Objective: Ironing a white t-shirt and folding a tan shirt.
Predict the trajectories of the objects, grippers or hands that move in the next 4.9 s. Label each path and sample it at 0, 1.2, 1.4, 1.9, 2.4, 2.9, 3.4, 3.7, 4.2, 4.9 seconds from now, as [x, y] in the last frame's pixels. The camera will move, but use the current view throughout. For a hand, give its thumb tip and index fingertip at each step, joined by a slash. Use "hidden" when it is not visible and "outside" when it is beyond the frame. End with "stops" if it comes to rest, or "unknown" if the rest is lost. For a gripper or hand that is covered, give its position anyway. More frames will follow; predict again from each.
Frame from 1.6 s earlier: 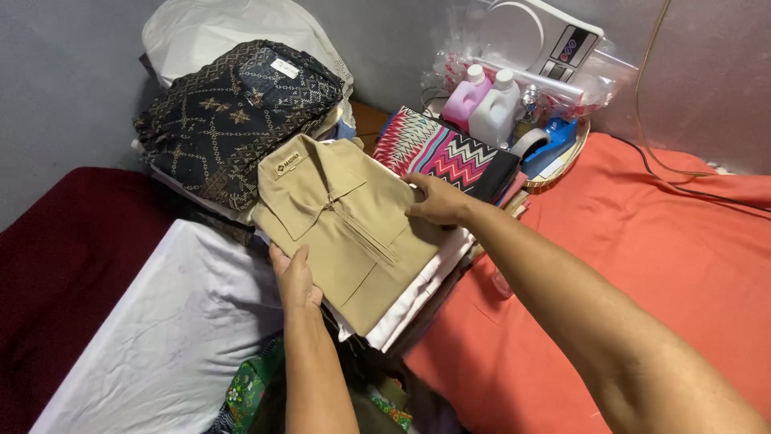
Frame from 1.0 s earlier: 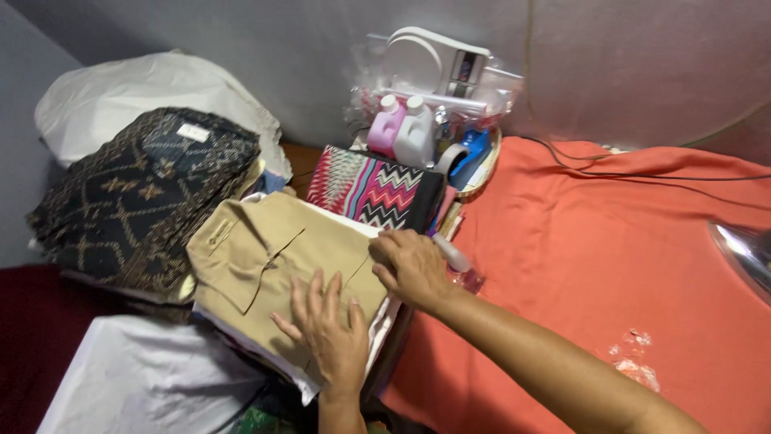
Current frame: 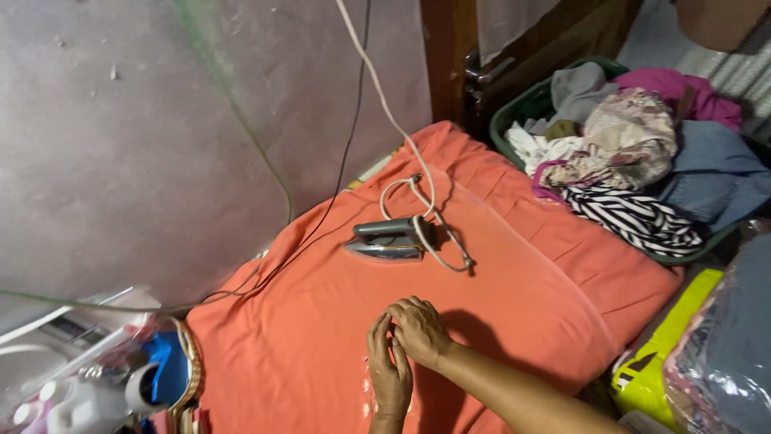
white t-shirt with heart print: [536, 149] [536, 149] [536, 149] [536, 149] [558, 141] [682, 6] [549, 233] [539, 224] [454, 254] [388, 326]
floral garment with magenta cuffs: [620, 142] [588, 161] [598, 167] [594, 186] stops
left hand: [394, 338]/[390, 315] [593, 285]/[584, 246] [593, 284]/[585, 245] [597, 284]/[587, 246] [594, 286]/[585, 247] [602, 279]/[592, 243] [546, 224]/[536, 215] [462, 288]/[461, 275] [375, 340]/[376, 321] [309, 333]/[292, 329]
right hand: [397, 328]/[388, 313] [585, 191]/[567, 176] [621, 178]/[634, 166] [561, 141]/[562, 126] [583, 145]/[592, 136] outside [582, 221]/[568, 216] [549, 238]/[545, 229] [564, 149]/[572, 146] [415, 244]/[407, 239]

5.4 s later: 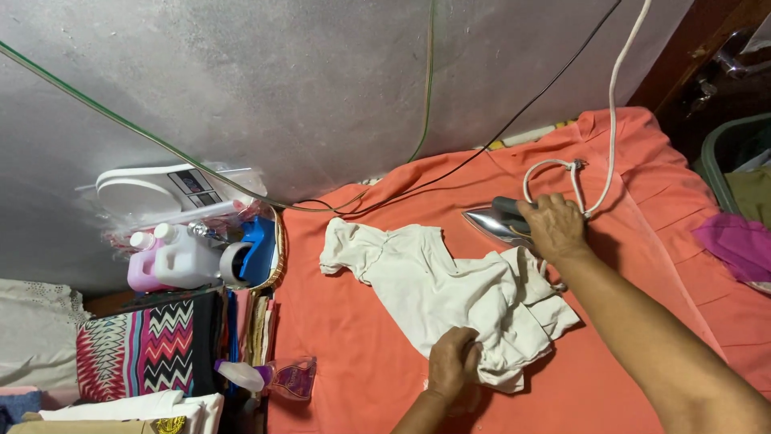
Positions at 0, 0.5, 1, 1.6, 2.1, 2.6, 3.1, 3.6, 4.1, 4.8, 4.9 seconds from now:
white t-shirt with heart print: [448, 299] [456, 298] [455, 276] [435, 298] [434, 290] [442, 292] [515, 296] [470, 317] [481, 311] stops
clothes iron: [512, 223] [654, 259] stops
left hand: [480, 347]/[475, 337] [428, 306]/[432, 302] [458, 309]/[452, 296] [444, 336]/[420, 338] [465, 328]/[464, 315] [460, 295]/[455, 284] [433, 286]/[431, 280] [493, 323]/[480, 285] [451, 303]/[455, 285] [448, 298]/[456, 291] [458, 303]/[462, 293]
right hand: [536, 215]/[527, 206] [527, 302]/[521, 274] [530, 249]/[527, 252] [500, 325]/[502, 319] [486, 325]/[478, 325] [507, 303]/[504, 301] [610, 223]/[607, 227] [503, 300]/[490, 281] [501, 318]/[496, 249] [529, 296]/[513, 270] [534, 293]/[507, 271]

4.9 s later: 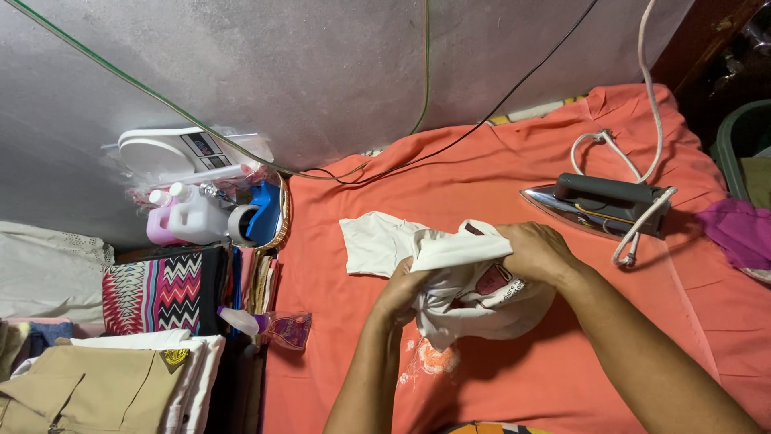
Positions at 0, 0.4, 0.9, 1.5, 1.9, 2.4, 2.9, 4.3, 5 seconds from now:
white t-shirt with heart print: [464, 275] [462, 272] [466, 274] [473, 278] [467, 280] [464, 287] [454, 288] [449, 262] [469, 247]
left hand: [438, 262]/[445, 256] [431, 264]/[438, 257] [443, 285]/[442, 276] [452, 294]/[456, 272] [442, 288]/[447, 253] [439, 262]/[442, 253] [444, 274]/[448, 257] [468, 288]/[445, 251] [460, 285]/[443, 252]
right hand: [514, 259]/[491, 239] [478, 257]/[459, 233] [488, 241]/[475, 221] [490, 252]/[473, 212] [487, 233]/[492, 200] [508, 249]/[493, 247] [468, 258]/[468, 253] [457, 266]/[459, 240] [471, 272]/[472, 255]

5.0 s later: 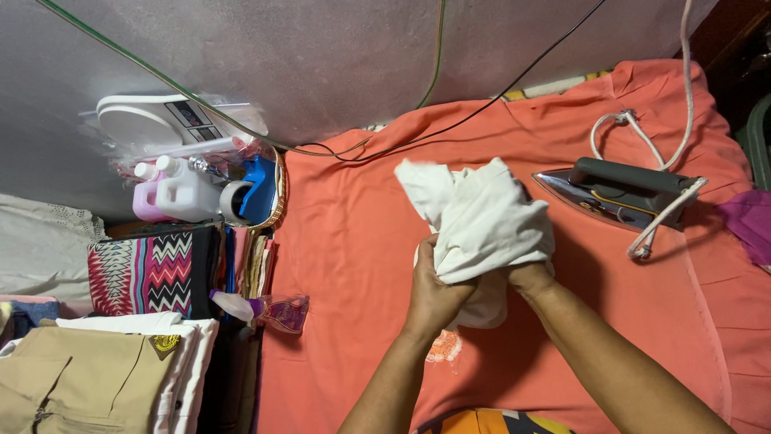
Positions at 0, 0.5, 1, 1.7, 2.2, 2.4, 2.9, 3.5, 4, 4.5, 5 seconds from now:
white t-shirt with heart print: [484, 231] [496, 235] [495, 244] [444, 238] [469, 221] [454, 224] [425, 215] [422, 228] [415, 238] [466, 235] [485, 290]
left hand: [477, 272]/[459, 237] [492, 275]/[485, 246] [467, 265]/[466, 249] [375, 222]/[386, 220] [460, 275]/[397, 216] [455, 273]/[460, 239] [279, 224]/[290, 195] [457, 306]/[427, 257] [373, 271]/[374, 257] [365, 289]/[372, 279] [413, 278]/[409, 270]
right hand: [483, 257]/[484, 239] [509, 298]/[507, 284] [483, 254]/[477, 249] [510, 217]/[498, 213] [503, 238]/[509, 203] [475, 279]/[468, 256] [597, 201]/[610, 191] [460, 308]/[431, 263] [522, 209]/[524, 196] [617, 162]/[616, 146] [569, 235]/[567, 223]

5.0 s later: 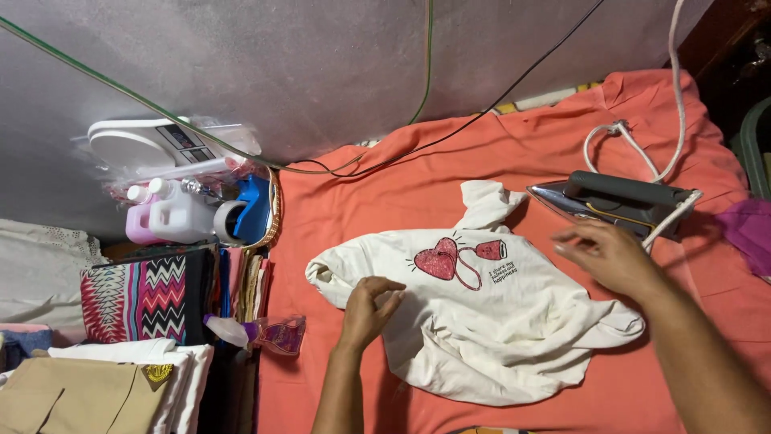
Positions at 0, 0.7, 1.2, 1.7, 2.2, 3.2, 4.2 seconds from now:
white t-shirt with heart print: [476, 307] [474, 261] [462, 238] [446, 250] [446, 251] [434, 240] [512, 286]
left hand: [404, 297]/[400, 289] [437, 295]/[431, 285] [386, 231]/[383, 216] [345, 223]/[341, 229] [328, 231]/[329, 234] [401, 298]/[403, 286] [497, 417]/[484, 388]
right hand: [558, 251]/[556, 239] [525, 105]/[527, 104] [532, 87]/[533, 88] [550, 89]/[557, 90] [565, 106]/[574, 102] [530, 254]/[514, 239] [701, 281]/[731, 274]

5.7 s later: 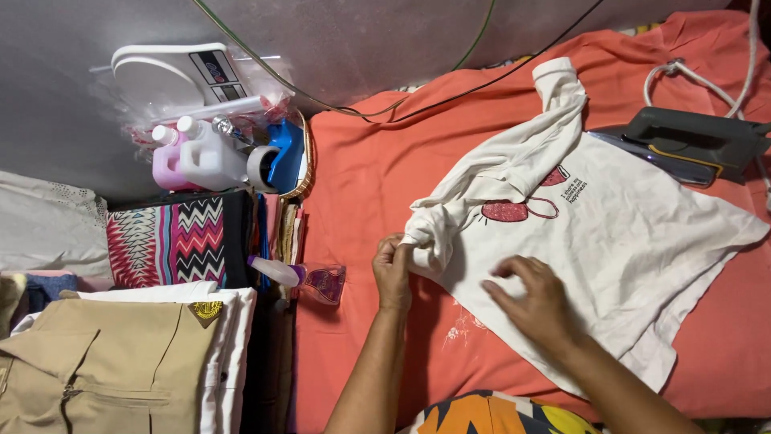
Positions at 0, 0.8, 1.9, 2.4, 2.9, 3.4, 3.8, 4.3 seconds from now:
white t-shirt with heart print: [584, 235] [557, 218] [523, 216] [515, 216] [516, 210] [520, 209] [522, 212] [511, 220]
left hand: [403, 242]/[407, 249] [412, 271]/[407, 267] [425, 229]/[429, 219] [408, 223]/[406, 215] [398, 215]/[395, 209] [392, 203]/[382, 202] [388, 210]/[388, 207] [367, 277]/[358, 274]
right hand: [485, 283]/[499, 275] [446, 234]/[445, 227] [475, 127]/[469, 124] [486, 110]/[476, 110] [456, 128]/[459, 120] [430, 177]/[419, 159] [409, 207]/[407, 198] [413, 288]/[427, 279]

